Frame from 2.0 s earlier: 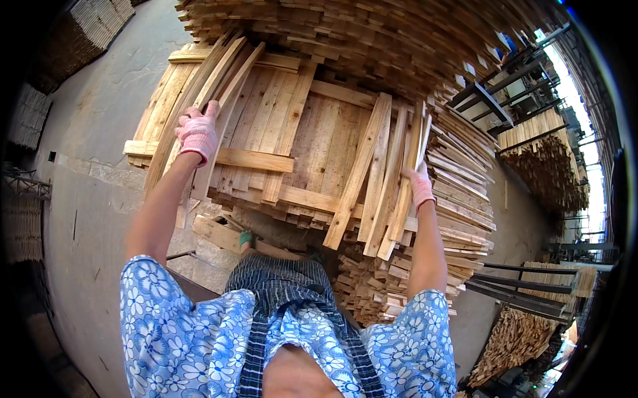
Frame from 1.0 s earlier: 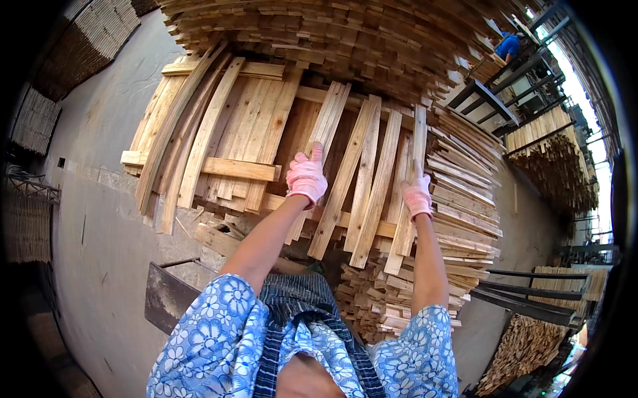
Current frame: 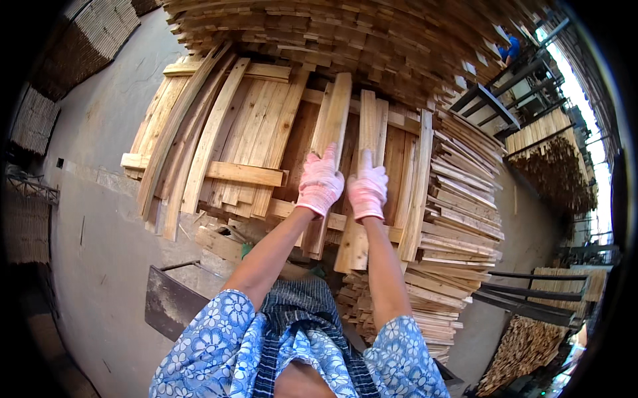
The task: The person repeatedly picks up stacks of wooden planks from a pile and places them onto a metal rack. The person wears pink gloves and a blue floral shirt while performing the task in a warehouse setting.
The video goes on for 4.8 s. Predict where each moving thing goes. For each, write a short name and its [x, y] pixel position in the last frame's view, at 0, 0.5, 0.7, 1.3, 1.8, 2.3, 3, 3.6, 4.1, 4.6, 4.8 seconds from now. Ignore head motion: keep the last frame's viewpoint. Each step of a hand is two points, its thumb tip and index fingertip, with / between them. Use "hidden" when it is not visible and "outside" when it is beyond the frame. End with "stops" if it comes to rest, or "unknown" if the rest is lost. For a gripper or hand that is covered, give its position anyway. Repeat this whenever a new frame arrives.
pair of wooden planks: [327, 157] [302, 162] [302, 162] [302, 162] [302, 162] hidden hidden hidden hidden hidden hidden
small bunch of wooden planks: [365, 177] [369, 172] [331, 156] [288, 164] [352, 168] [319, 161] hidden hidden hidden hidden hidden
long knotty wooden plank: hidden hidden hidden hidden hidden hidden [311, 175] [286, 163] stops
pair of flat wooden planks: hidden hidden hidden hidden hidden hidden hidden [301, 159] [187, 150] [189, 148] [294, 155]
thin wooden plank: hidden hidden hidden hidden hidden [175, 139] [190, 137] [179, 135] [153, 150] [145, 148] [170, 150]
left hand: [336, 175]/[329, 146] [275, 166]/[261, 142] [203, 174]/[194, 158] [288, 220]/[286, 192] [249, 184]/[257, 169] [182, 145]/[172, 118] [197, 151]/[187, 132] [181, 142]/[177, 122] [158, 154]/[152, 134] [142, 164]/[143, 145] [169, 170]/[169, 147]
right hand: [354, 176]/[369, 151] [363, 162]/[379, 146] [326, 150]/[344, 132] [289, 162]/[313, 136] [345, 159]/[369, 145] [238, 132]/[261, 113] [304, 149]/[316, 145] [290, 157]/[316, 131] [178, 143]/[195, 119] [180, 139]/[198, 110] [286, 151]/[306, 120]

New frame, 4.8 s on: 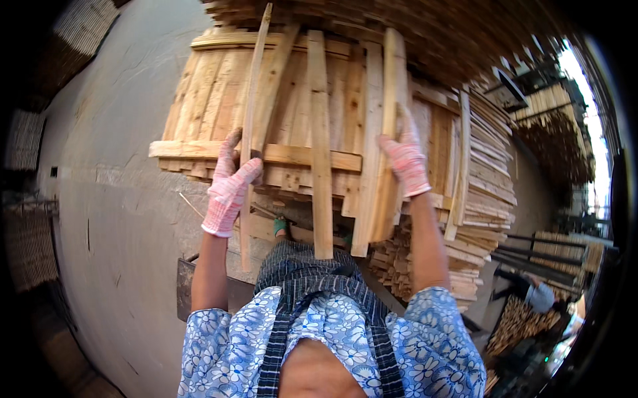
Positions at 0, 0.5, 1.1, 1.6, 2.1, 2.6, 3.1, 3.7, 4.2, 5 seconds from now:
bundle of pale wooden planks: hidden hidden hidden [488, 295] [447, 300] [449, 300] [446, 293] [476, 292] [495, 232] [410, 141]
pair of flat wooden planks: [391, 139] [396, 150] [397, 152] hidden hidden hidden hidden hidden hidden hidden
thin wooden plank: [248, 134] [277, 113] [277, 113] hidden hidden hidden hidden hidden hidden hidden
left hand: [256, 160]/[241, 132] [315, 155]/[303, 131] [302, 151]/[299, 125] [454, 254]/[463, 243] [424, 298]/[432, 282] [425, 294]/[427, 277] [422, 282]/[414, 267] [445, 291]/[441, 266] [482, 252]/[472, 224] [366, 119]/[325, 101]
right hand: [381, 135]/[396, 105] [397, 144]/[401, 131] [406, 147]/[414, 140] [459, 235]/[466, 232] [431, 311]/[418, 319] [436, 306]/[421, 313] [423, 305]/[414, 299] [446, 299]/[442, 294] [493, 258]/[495, 239] [372, 119]/[382, 105]

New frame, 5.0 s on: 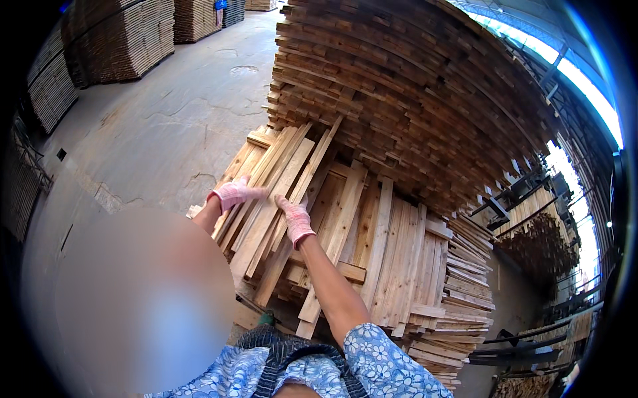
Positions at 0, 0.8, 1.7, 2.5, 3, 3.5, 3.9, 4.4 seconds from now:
bunch of narrow wooden planks: hidden [249, 194] [256, 201] [264, 197] [362, 228] [397, 288] [397, 281] [394, 282]
left hand: [267, 192]/[247, 177] [246, 192]/[235, 182] [263, 193]/[239, 178] [262, 211]/[252, 180] [360, 259]/[352, 207] [405, 291]/[375, 269] [397, 299]/[383, 275] [395, 296]/[382, 282]
right hand: [276, 195]/[301, 193] [425, 297]/[445, 282] [420, 283]/[433, 269] [386, 273]/[405, 249] [417, 283]/[424, 275] [406, 277]/[418, 267] [440, 280]/[455, 268] [428, 277]/[440, 265]

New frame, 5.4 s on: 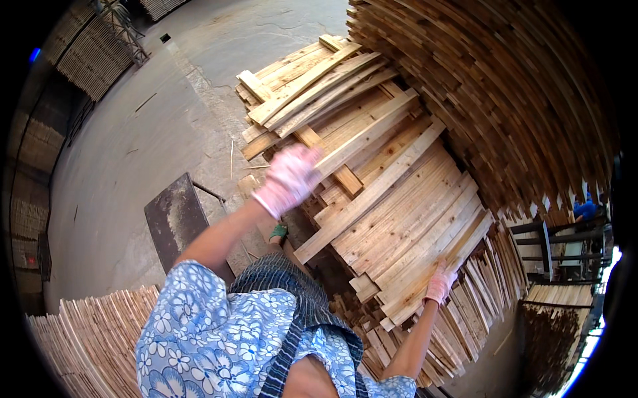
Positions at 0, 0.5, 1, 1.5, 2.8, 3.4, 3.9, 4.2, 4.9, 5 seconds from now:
long knotty wooden plank: [374, 191] [374, 191] [374, 191] [374, 191] [374, 191] [348, 155] hidden hidden hidden hidden
bunch of thin wooden slats: [321, 92] [315, 92] [349, 128] [434, 260] [444, 237] hidden hidden hidden hidden hidden
long wooden spacer plank: hidden hidden hidden hidden hidden hidden [417, 212] [415, 201] [440, 170] [438, 169]
long wooden spacer plank: hidden hidden hidden hidden [315, 123] [314, 118] [345, 145] [328, 120] [271, 253] [280, 266]
left hand: [317, 178]/[319, 153] [297, 111]/[294, 90] [316, 154]/[315, 139] [289, 110]/[289, 98] [282, 83]/[292, 65] [330, 104]/[339, 90] [352, 154]/[360, 133] [337, 123]/[333, 92] [272, 248]/[281, 254] [282, 264]/[289, 270]
right hand: [443, 261]/[461, 260] [426, 206]/[447, 200] [348, 105]/[369, 106] [432, 248]/[458, 249] [401, 193]/[422, 188] [370, 138]/[395, 135] [404, 216]/[419, 194] [406, 210]/[416, 186] [432, 169]/[426, 149] [431, 168]/[426, 149]

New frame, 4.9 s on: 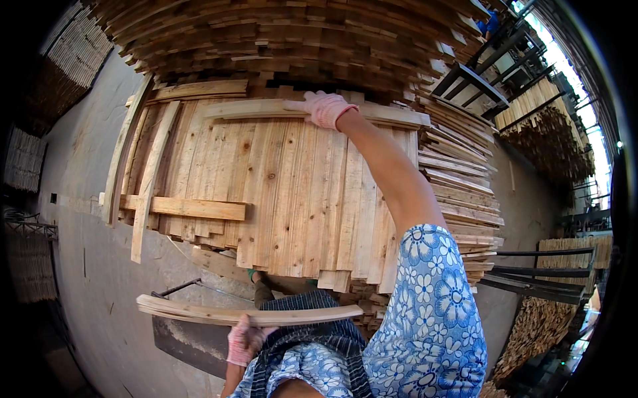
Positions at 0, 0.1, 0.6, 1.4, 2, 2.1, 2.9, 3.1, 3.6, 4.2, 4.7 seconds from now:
long wooden spacer plank: [249, 315] [267, 318] [292, 274] [298, 286] [304, 239] [316, 238] [311, 235] stops
light wooden plank: [152, 179] [152, 179] [152, 179] [152, 179] [152, 179] [152, 179] [155, 188] [159, 167] [124, 158] [137, 154] [120, 156]
left hand: [242, 317]/[257, 309] [262, 320]/[276, 314] [295, 273]/[306, 266] [303, 284]/[315, 276] [292, 265]/[297, 240] [271, 246]/[282, 222] [161, 180]/[155, 160] [164, 178]/[158, 153] [126, 150]/[124, 139] [125, 140]/[126, 137] [123, 140]/[121, 122]
right hand: [308, 117]/[286, 105] [306, 117]/[286, 105] [310, 119]/[291, 98] [386, 197]/[392, 175] [358, 252]/[338, 243] [354, 249]/[332, 241] [211, 211]/[214, 187] [171, 159]/[188, 140] [165, 164]/[169, 148] [131, 145]/[152, 135] [171, 187]/[183, 159]

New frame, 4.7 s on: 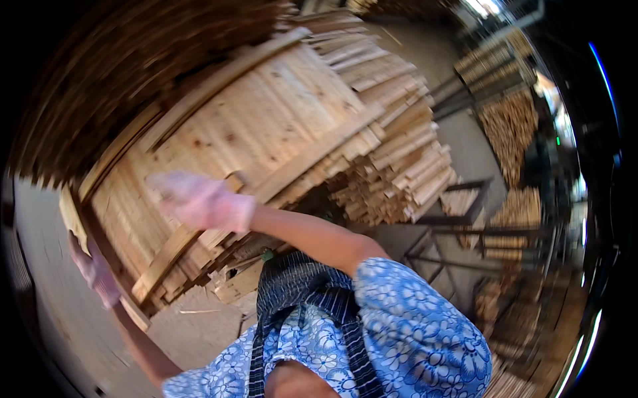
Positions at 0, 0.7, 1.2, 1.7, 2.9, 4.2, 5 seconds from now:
large bundle of wooden planks: hidden [423, 180] [418, 172] [420, 170] [404, 192] [425, 145] [259, 122]
left hand: [90, 244]/[75, 233] [381, 209]/[374, 208] [385, 185]/[365, 192] [387, 186]/[373, 188] [377, 189]/[364, 197] [413, 175]/[395, 150] [238, 136]/[210, 137]
right hand: [170, 211]/[160, 182] [413, 204]/[421, 208] [412, 193]/[423, 204] [410, 190]/[416, 197] [403, 223]/[392, 223] [448, 178]/[428, 169] [266, 108]/[281, 84]

